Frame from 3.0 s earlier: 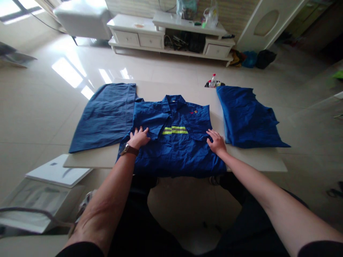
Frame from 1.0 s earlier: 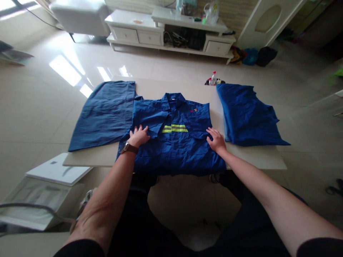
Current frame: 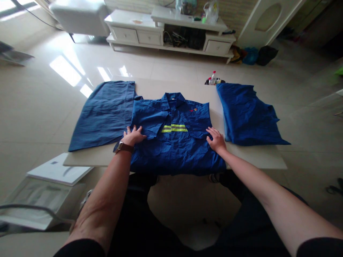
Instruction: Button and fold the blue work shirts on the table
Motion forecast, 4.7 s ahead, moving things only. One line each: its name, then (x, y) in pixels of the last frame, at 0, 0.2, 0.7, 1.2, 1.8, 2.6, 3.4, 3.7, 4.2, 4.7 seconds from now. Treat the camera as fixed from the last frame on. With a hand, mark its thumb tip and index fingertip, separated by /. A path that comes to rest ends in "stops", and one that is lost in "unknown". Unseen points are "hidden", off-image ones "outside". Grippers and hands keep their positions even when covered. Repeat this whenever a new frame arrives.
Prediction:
left hand: (145, 135)/(141, 127) (143, 135)/(141, 127) (147, 136)/(142, 127) (146, 133)/(148, 123) (145, 137)/(145, 126) stops

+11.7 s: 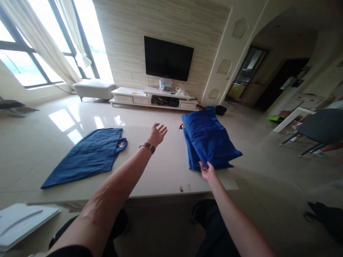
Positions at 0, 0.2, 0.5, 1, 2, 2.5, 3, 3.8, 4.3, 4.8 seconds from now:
royal blue work shirt with yellow stripes: (210, 136) (209, 146) stops
gray-blue work shirt with yellow stripes: (89, 155) (89, 155) (84, 153) (95, 164) (144, 219) (162, 87) (145, 133) (148, 151) stops
left hand: (159, 123)/(160, 122) (148, 147)/(146, 147) (113, 169)/(109, 164) (134, 172)/(133, 174) (137, 214)/(142, 210) (83, 41)/(90, 45) (109, 144)/(115, 146) (146, 178)/(148, 176) (146, 179)/(147, 178) (155, 178)/(150, 181)
right hand: (207, 161)/(206, 160) (191, 172)/(192, 171) (194, 185)/(196, 185) (177, 191)/(179, 193) (218, 184)/(213, 177) (214, 52)/(215, 49) (189, 139)/(186, 135) (156, 182)/(155, 177) (155, 180)/(155, 182) (158, 177)/(157, 180)

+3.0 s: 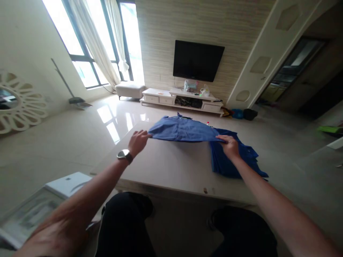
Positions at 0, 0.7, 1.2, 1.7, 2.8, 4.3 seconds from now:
gray-blue work shirt with yellow stripes: (183, 130) (178, 147) (179, 145) stops
left hand: (148, 136)/(151, 138) (172, 172)/(173, 171) (171, 172)/(172, 172) (179, 174)/(176, 175) (178, 165)/(181, 166) (179, 166)/(180, 168)
right hand: (219, 141)/(216, 137) (180, 178)/(179, 173) (179, 176)/(179, 177) (183, 173)/(181, 176) (183, 163)/(186, 168) (182, 166)/(183, 168)

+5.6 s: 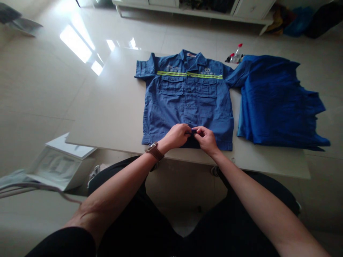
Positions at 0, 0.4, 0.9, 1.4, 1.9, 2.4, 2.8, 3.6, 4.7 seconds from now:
gray-blue work shirt with yellow stripes: (189, 99) (189, 100) (188, 100) (189, 100) (189, 101) (188, 107) (187, 108) (188, 109) (188, 111)
left hand: (187, 135)/(192, 135) (189, 136)/(192, 137) (188, 136)/(189, 139) (189, 138)/(189, 142) (190, 140)/(191, 143) (191, 148)/(182, 149) (184, 131)/(183, 128) (187, 134)/(190, 133) (187, 136)/(190, 137)
right hand: (194, 134)/(196, 136) (194, 132)/(196, 134) (191, 133)/(195, 135) (192, 130)/(199, 136) (194, 129)/(202, 135) (204, 124)/(210, 130) (203, 126)/(209, 130) (197, 135)/(192, 135) (193, 133)/(192, 135)

